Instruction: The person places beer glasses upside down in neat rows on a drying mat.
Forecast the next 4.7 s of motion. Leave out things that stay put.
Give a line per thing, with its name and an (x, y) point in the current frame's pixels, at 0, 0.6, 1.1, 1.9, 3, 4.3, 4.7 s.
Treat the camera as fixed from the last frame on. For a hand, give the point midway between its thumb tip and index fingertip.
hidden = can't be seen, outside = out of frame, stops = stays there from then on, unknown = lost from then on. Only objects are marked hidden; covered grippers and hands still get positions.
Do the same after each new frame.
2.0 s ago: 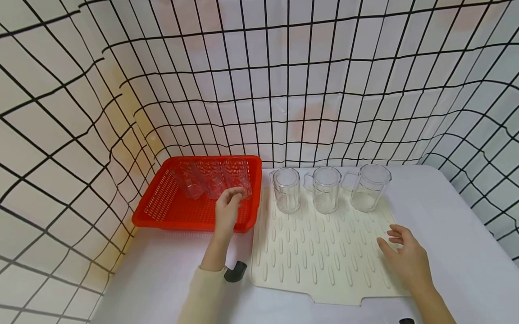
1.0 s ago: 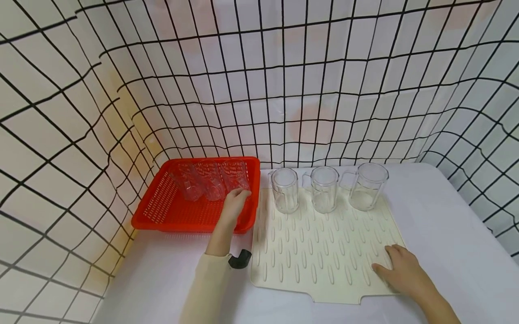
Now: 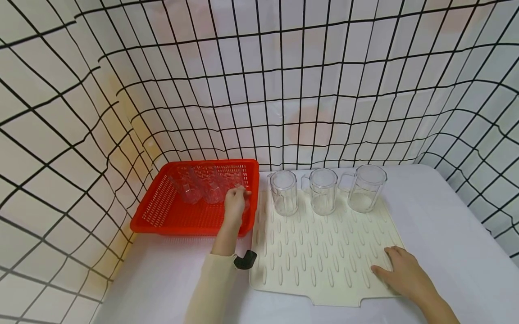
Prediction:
clear beer mug: (234, 184) (237, 193) (235, 192) (238, 183) (280, 190) (327, 217) (333, 223)
left hand: (247, 188) (240, 190) (227, 193) (223, 196) (254, 203) (293, 218) (299, 224)

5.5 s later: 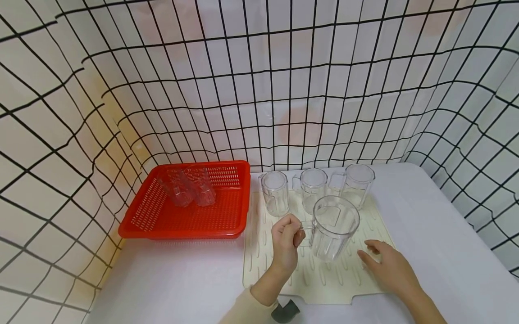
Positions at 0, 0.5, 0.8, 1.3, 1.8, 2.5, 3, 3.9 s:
clear beer mug: (332, 229) (330, 228) (332, 226) (340, 237) (338, 244) (336, 244) (336, 247) (357, 236)
left hand: (301, 229) (301, 230) (303, 228) (313, 233) (312, 244) (304, 216) (310, 221) (334, 218)
right hand: (363, 248) (346, 245) (346, 241) (349, 223) (346, 224) (349, 222) (349, 226) (363, 230)

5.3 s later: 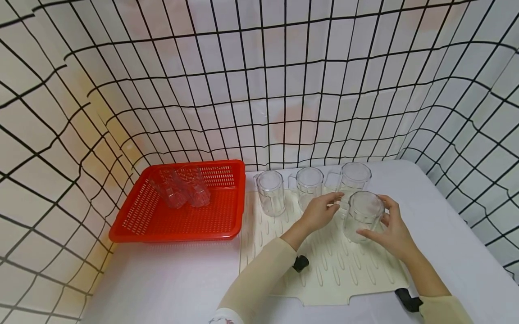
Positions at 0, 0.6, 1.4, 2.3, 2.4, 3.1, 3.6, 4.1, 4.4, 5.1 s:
left hand: (344, 199) (337, 205) (321, 217) (302, 222) (298, 221) (238, 195) (207, 192) (211, 193) (212, 193) (205, 191)
right hand: (372, 212) (375, 214) (378, 243) (375, 254) (375, 254) unknown

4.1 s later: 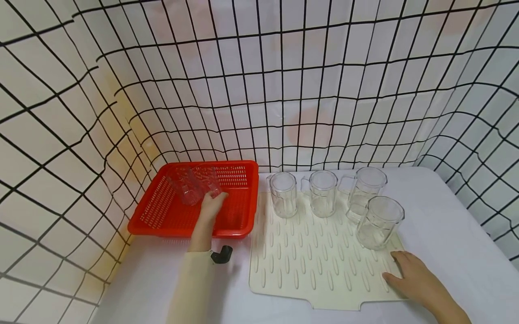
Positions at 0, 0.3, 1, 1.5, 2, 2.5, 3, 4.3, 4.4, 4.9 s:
clear beer mug: (208, 184) (209, 184) (213, 189) (217, 197) (212, 190) (216, 186) (238, 184) (283, 196) (286, 198) (297, 204)
left hand: (224, 192) (225, 192) (219, 190) (213, 192) (205, 190) (204, 190) (222, 191) (259, 202) (261, 203) (271, 208)

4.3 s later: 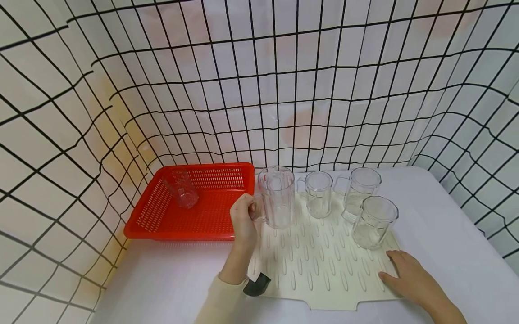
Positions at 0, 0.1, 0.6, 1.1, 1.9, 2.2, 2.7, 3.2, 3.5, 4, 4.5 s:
clear beer mug: (277, 197) (281, 199) (292, 205) (300, 210) (311, 216) (315, 220) (317, 222) (327, 222) (332, 225) (335, 237) (336, 247)
left hand: (255, 204) (257, 205) (267, 209) (274, 213) (284, 217) (287, 220) (290, 223) (299, 228) (304, 234) (307, 244) (306, 256)
right hand: (385, 261) (385, 261) (385, 261) (386, 262) (362, 256) (343, 246) (333, 242) (337, 238) (339, 231) (345, 219) (339, 223)

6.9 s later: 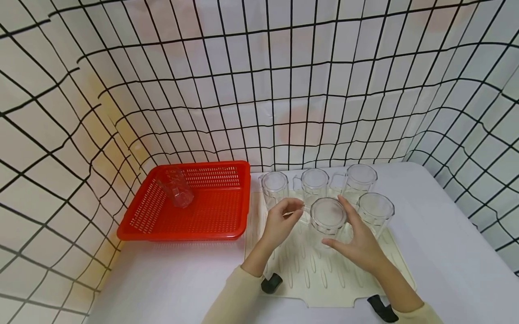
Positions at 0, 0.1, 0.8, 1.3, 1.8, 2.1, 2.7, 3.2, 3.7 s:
left hand: (305, 208) (306, 207) (306, 206) (306, 208) (307, 210) (305, 213) (290, 217) (281, 228) (258, 230)
right hand: (334, 218) (335, 217) (333, 215) (334, 215) (336, 217) (337, 223) (346, 245) (361, 254) (378, 254)

